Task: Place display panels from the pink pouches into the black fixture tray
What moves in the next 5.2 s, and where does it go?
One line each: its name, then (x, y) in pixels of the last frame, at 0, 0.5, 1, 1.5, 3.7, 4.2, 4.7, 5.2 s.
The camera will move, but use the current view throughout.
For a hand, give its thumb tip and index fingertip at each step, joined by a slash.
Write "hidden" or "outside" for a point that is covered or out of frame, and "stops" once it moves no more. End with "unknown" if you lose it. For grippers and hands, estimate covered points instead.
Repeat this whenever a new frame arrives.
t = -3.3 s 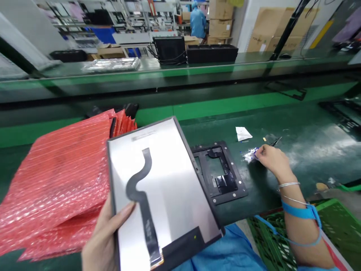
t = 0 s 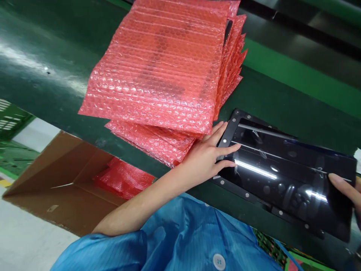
display panel with flex cable: (292, 177) (305, 173) (305, 169) (349, 194) hidden (304, 1) (278, 21) (278, 21)
thin black plastic bezel frame: outside outside outside outside outside outside (336, 78) (323, 89)
pink bubble-wrap pouch: (161, 64) (161, 64) (161, 64) (161, 64) (161, 64) (161, 64) (161, 64) (149, 34)
left hand: (233, 164)/(242, 149) (242, 165)/(259, 153) (311, 220)/(309, 205) (303, 143)/(299, 128) (284, 106)/(275, 110) (293, 124)/(278, 115) (290, 142)/(292, 128) (176, 90)/(176, 66)
right hand: (323, 174)/(326, 194) (339, 159)/(340, 179) (304, 149)/(319, 162) (320, 144)/(325, 152) unknown

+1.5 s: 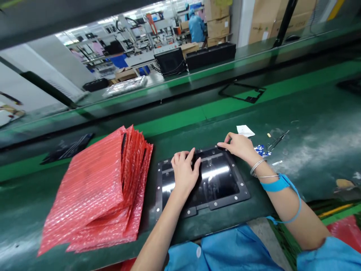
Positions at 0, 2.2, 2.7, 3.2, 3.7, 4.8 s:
display panel with flex cable: (201, 179) (68, 190) (140, 123) (138, 132) stops
thin black plastic bezel frame: (243, 91) (243, 91) (243, 91) (207, 106) (200, 118) (216, 177)
pink bubble-wrap pouch: (90, 184) (90, 184) (90, 184) (90, 184) (68, 196) outside
left hand: (198, 158)/(196, 149) (147, 168)/(163, 160) (165, 166)/(175, 156) (175, 171)/(181, 159) (94, 203)/(94, 189) (76, 205)/(76, 199)

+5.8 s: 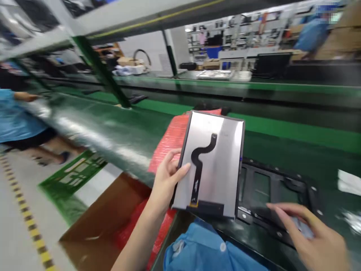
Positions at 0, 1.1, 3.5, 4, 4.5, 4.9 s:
display panel with flex cable: (211, 163) (236, 173) (267, 191) (273, 191) (261, 190) (259, 189)
left hand: (194, 164)/(185, 152) (228, 170)/(218, 154) (227, 186)/(236, 179) (230, 188)/(236, 180) (236, 189)/(239, 180) (319, 253)/(320, 235)
right hand: (279, 217)/(273, 212) outside unknown

